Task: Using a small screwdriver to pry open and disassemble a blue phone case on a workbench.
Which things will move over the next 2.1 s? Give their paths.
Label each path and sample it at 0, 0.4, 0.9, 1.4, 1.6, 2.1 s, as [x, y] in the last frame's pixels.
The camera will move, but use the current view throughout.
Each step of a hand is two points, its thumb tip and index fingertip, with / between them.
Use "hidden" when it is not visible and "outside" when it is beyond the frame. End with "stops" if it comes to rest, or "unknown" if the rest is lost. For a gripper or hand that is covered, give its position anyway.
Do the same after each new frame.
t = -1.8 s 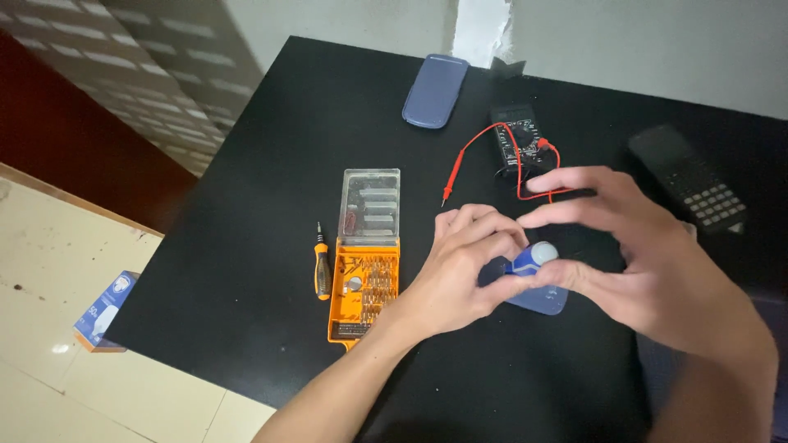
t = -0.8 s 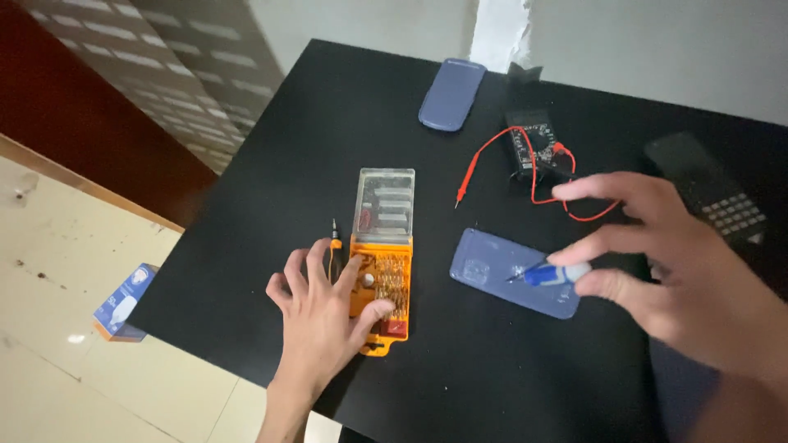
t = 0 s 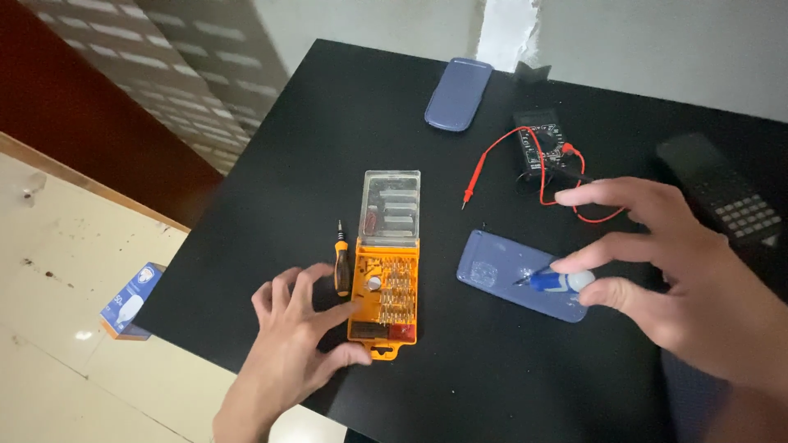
left hand: [371, 348]/[362, 309] [349, 353]/[334, 312] [402, 313]/[367, 276] [242, 293]/[271, 272] [231, 300]/[261, 280] [388, 349]/[357, 303]
right hand: [586, 291]/[560, 280] [583, 288]/[557, 271] [588, 284]/[564, 269] [593, 283]/[571, 265] stops

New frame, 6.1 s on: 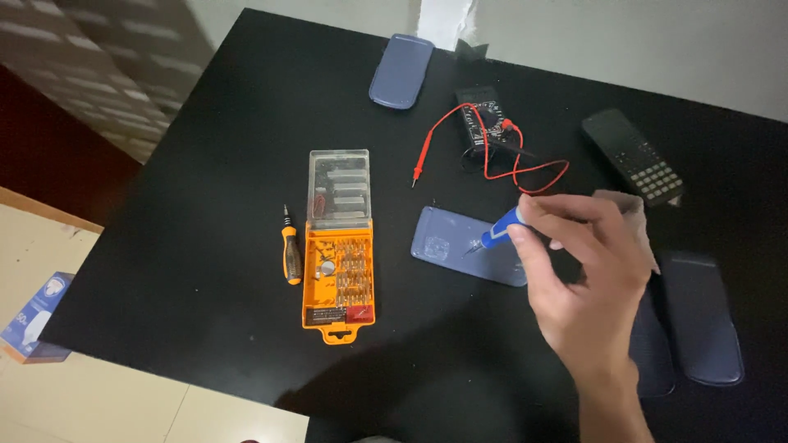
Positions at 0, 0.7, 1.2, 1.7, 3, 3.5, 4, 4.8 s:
blue and gray screwdriver: [500, 230] [501, 221] [493, 221] [494, 218] [497, 215] [510, 209] [510, 212] [488, 215]
right hand: [517, 216]/[520, 207] [533, 212]/[529, 193] [513, 203]/[521, 205] [509, 210]/[516, 206] [507, 221]/[504, 197] [528, 200]/[516, 201] [513, 218]/[513, 197] [498, 229]/[507, 196]

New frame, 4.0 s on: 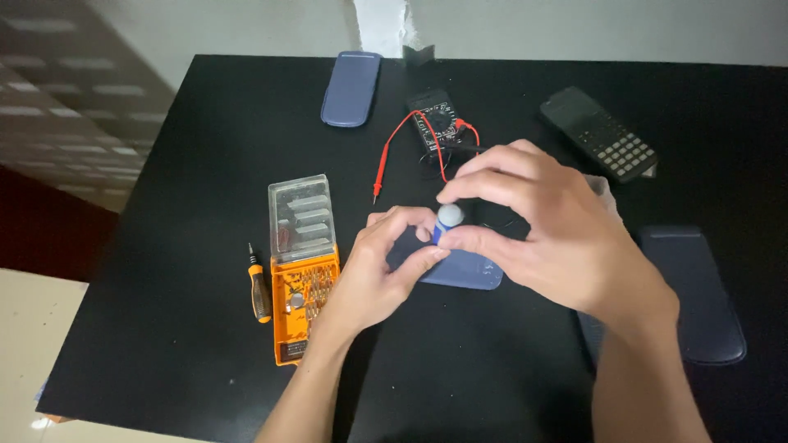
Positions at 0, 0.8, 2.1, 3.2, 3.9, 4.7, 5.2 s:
blue and gray screwdriver: [445, 228] [420, 235] [433, 229] [353, 203] [339, 201] [320, 199] [263, 201]
left hand: [445, 251]/[439, 233] [447, 250]/[430, 241] [437, 246]/[439, 230] [366, 201]/[368, 199] [339, 190]/[350, 194] [309, 188]/[320, 184] [252, 184]/[268, 191]
right hand: [441, 236]/[442, 213] [423, 253]/[426, 217] [445, 239]/[429, 203] [468, 270]/[447, 223] [462, 251]/[447, 227] [413, 224]/[416, 222] [419, 221]/[415, 213]

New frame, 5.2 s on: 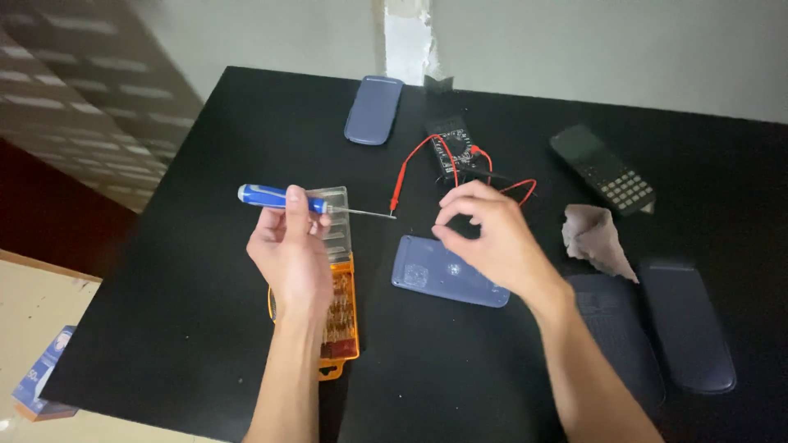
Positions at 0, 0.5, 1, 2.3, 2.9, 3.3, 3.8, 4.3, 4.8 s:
blue and gray screwdriver: [302, 203] [296, 205] [308, 204] [333, 209] [391, 229] [395, 230] [440, 248] [432, 250] [428, 248]
blue phone-like case with scuffed back: [452, 271] [452, 271] [453, 271] [457, 342] stops
left hand: [295, 186]/[306, 194] [290, 184]/[303, 192] [304, 185]/[315, 192] [344, 199]/[348, 200] [409, 237]/[405, 235] [414, 239]/[408, 238] [458, 266]/[438, 257] [455, 266]/[422, 261] [485, 390]/[463, 358]
right hand: [440, 235]/[437, 227] [436, 213]/[428, 211] [484, 310]/[479, 231] [467, 351]/[449, 280] [466, 351]/[450, 286] [466, 352]/[451, 285] [466, 352]/[451, 284] [429, 242]/[434, 232] [413, 229]/[424, 229]

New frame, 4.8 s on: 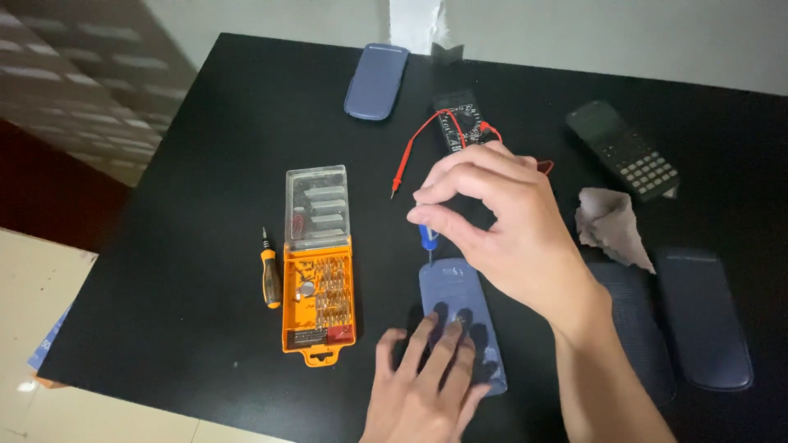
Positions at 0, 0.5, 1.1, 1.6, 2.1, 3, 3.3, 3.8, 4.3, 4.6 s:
blue and gray screwdriver: [427, 234] [429, 239] [436, 233] [435, 231] [434, 233] [440, 232] [441, 226] [440, 231] [442, 227] [435, 236]
right hand: [411, 213]/[423, 213] [420, 235]/[435, 235] [437, 224]/[447, 223] [427, 233]/[454, 217] [431, 250]/[439, 226] [443, 225]/[447, 220] [425, 245]/[448, 217] [439, 232]/[445, 226] [432, 239]/[462, 220] [429, 243]/[450, 232]

